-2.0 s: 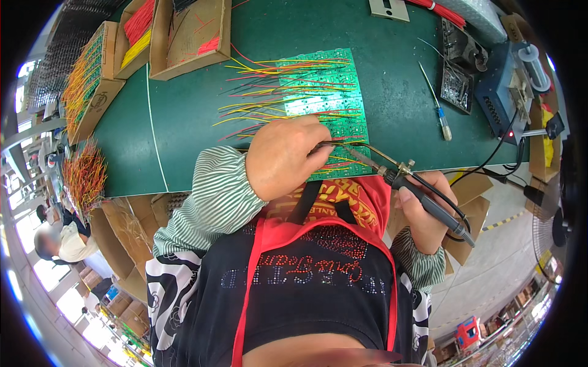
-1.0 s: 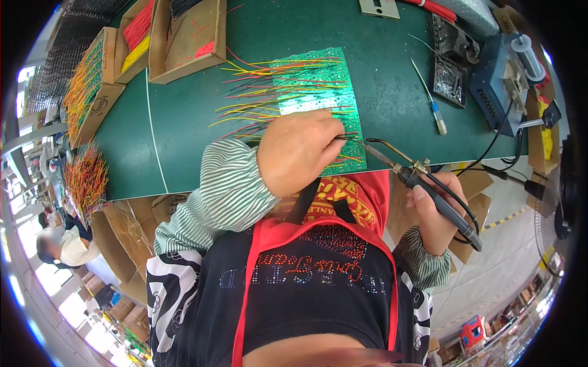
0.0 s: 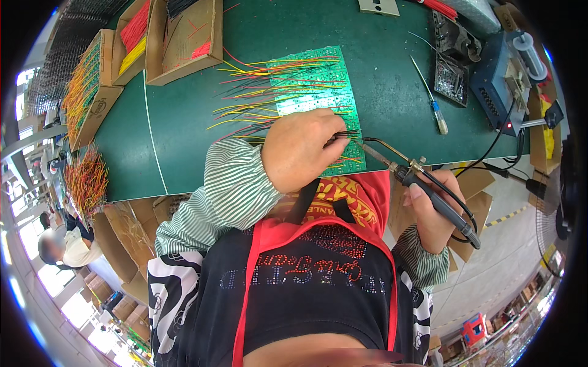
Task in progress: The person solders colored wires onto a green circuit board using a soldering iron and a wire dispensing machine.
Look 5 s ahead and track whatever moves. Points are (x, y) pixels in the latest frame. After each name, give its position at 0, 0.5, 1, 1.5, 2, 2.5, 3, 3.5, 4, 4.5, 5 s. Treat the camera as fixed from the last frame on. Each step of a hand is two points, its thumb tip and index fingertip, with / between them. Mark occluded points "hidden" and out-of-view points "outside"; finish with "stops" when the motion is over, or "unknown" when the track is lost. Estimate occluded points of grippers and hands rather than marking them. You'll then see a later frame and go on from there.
gray soldering iron with feed tube: (418, 186) (422, 189) (399, 215) (374, 215) (374, 212) (388, 217) (390, 212) (395, 215) (404, 216) (404, 211) (410, 214)
small bunch of black wires: (335, 137) (336, 137) (263, 141) (281, 174) (283, 174) (240, 144) (305, 173) (307, 172) (315, 167) (323, 168) (322, 170)
left hand: (344, 143)/(336, 136) (345, 144)/(335, 136) (267, 143)/(263, 138) (293, 178)/(287, 170) (295, 178)/(287, 169) (243, 145)/(239, 141) (312, 177)/(306, 171) (313, 177)/(307, 171) (311, 170)/(308, 163) (328, 172)/(321, 168) (326, 174)/(320, 168)
right hand: (413, 187)/(422, 180) (419, 192)/(427, 184) (392, 220)/(403, 211) (364, 216)/(375, 208) (363, 215)/(374, 206) (378, 219)/(389, 210) (380, 215)/(391, 205) (387, 218)/(397, 207) (396, 219)/(407, 209) (395, 215)/(405, 206) (402, 216)/(413, 208)

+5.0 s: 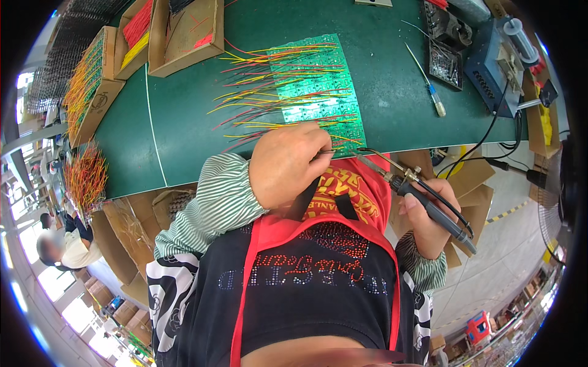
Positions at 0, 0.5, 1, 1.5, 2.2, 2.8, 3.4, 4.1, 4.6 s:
gray soldering iron with feed tube: (413, 195) (421, 195) (417, 192) (421, 193) (431, 188) (432, 184) (433, 166) (428, 127) (423, 113)
small bunch of black wires: (322, 152) (346, 145) (347, 144) (331, 135) (301, 120) (338, 139) (272, 99) outside hidden
left hand: (327, 156)/(320, 151) (347, 151)/(341, 146) (349, 151)/(342, 147) unknown
right hand: (405, 197)/(415, 189) (417, 197)/(425, 189) (413, 195)/(421, 187) (419, 195)/(427, 188) (436, 192)/(439, 183) (440, 188)/(442, 180) (442, 171)/(444, 163) (433, 131)/(434, 124) (428, 114)/(430, 107)

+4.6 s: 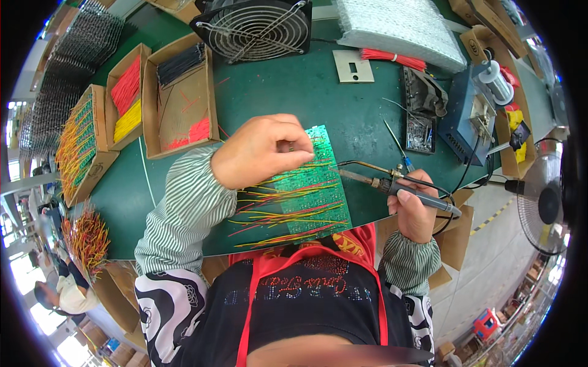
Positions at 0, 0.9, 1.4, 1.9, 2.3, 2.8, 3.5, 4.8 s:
gray soldering iron with feed tube: (397, 189) (392, 194) (391, 195) (392, 196) (403, 188) (410, 186) (426, 180) (432, 177)
thin silver solder wire: hidden hidden hidden hidden hidden (343, 166) (359, 159) (368, 151)
left hand: (305, 156)/(303, 152) (322, 176)/(320, 174) (321, 179)/(319, 176) (317, 181)/(317, 179) (322, 176)/(321, 173) (330, 169)/(329, 164) (336, 163)/(335, 157) (347, 154)/(345, 149)
right hand: (401, 191)/(403, 182) (392, 194)/(395, 186) (391, 195)/(394, 188) (395, 197)/(397, 189) (407, 189)/(407, 181) (414, 187)/(416, 180) (434, 180)/(431, 173) (441, 179)/(439, 171)

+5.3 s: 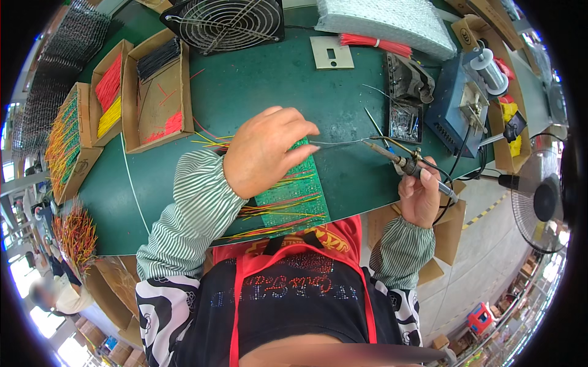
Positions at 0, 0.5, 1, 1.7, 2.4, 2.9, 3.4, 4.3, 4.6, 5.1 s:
gray soldering iron with feed tube: (413, 168) (411, 167) (408, 193) (405, 182) (408, 176) (405, 177) (405, 177) (405, 174) stops
thin silver solder wire: (337, 143) (337, 133) (323, 125) (330, 141) (327, 135) (333, 140) (333, 141) (328, 138) stops
left hand: (309, 146)/(308, 138) (303, 135)/(304, 126) (285, 127)/(283, 118) (301, 144)/(300, 136) (295, 141)/(297, 128) (304, 145)/(304, 138) (303, 147)/(304, 138) (293, 141)/(294, 135) (292, 142)/(292, 136) (287, 140)/(287, 134)
right hand: (424, 172)/(420, 165) (424, 170)/(419, 163) (403, 213)/(423, 190) (410, 188)/(415, 177) (412, 180)/(415, 172) (410, 181)/(413, 173) (408, 180)/(413, 172) (412, 177)/(413, 170) (415, 176)/(415, 169) (419, 176)/(418, 169)

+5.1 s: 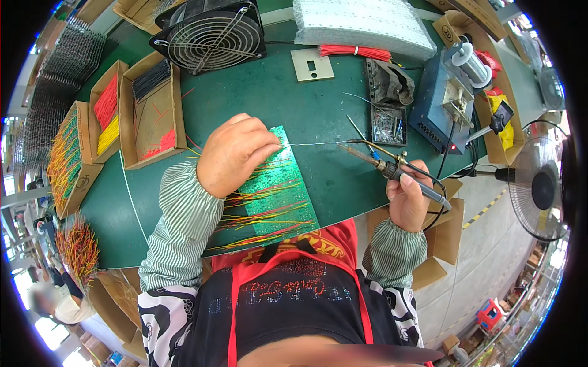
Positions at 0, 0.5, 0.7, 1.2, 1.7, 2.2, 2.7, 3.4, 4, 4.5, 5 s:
gray soldering iron with feed tube: (397, 174) (398, 174) (400, 174) (405, 175) stops
left hand: (273, 149)/(274, 144) (264, 147)/(263, 141) (260, 147)/(259, 141) (251, 147)/(250, 142) (239, 147)/(239, 143) (236, 151)/(236, 135) (288, 161)/(289, 152) unknown
right hand: (406, 175)/(405, 169) (407, 176)/(409, 169) (408, 176)/(408, 169) (414, 177)/(413, 170) (416, 176)/(414, 170) (415, 174)/(413, 168) (413, 175)/(411, 169) (417, 177)/(415, 171) (418, 179)/(416, 174) (419, 179)/(418, 174) (416, 178)/(414, 171)

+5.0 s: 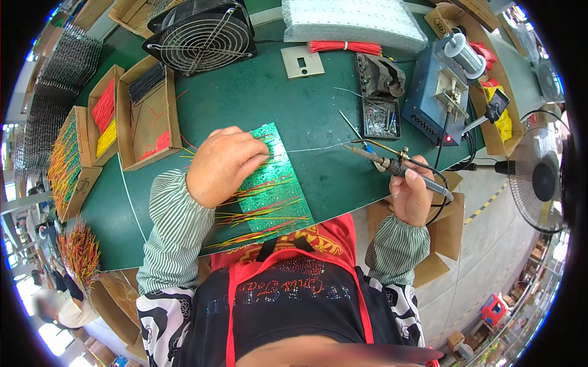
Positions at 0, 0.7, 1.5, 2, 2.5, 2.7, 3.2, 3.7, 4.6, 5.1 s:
gray soldering iron with feed tube: (401, 169) (402, 170) (400, 171) (395, 172) (397, 172) (395, 171) (400, 170) (400, 172) (403, 169) (383, 169)
thin silver solder wire: (300, 150) (300, 149) (301, 152) (296, 151) (296, 147) (292, 149) (296, 148) (289, 147) (278, 146) (270, 146)
left hand: (260, 161)/(261, 152) (249, 159)/(248, 152) (261, 161)/(262, 156) (246, 161)/(247, 153) (237, 159)/(240, 153) (233, 162)/(236, 155) (232, 162)/(232, 154) unknown
right hand: (410, 170)/(408, 163) (409, 171)/(408, 165) (408, 172)/(405, 167) (399, 173)/(399, 167) (400, 171)/(399, 165) (399, 171)/(398, 165) (406, 171)/(404, 165) (408, 172)/(405, 166) (412, 169)/(408, 163) (394, 169)/(390, 163)

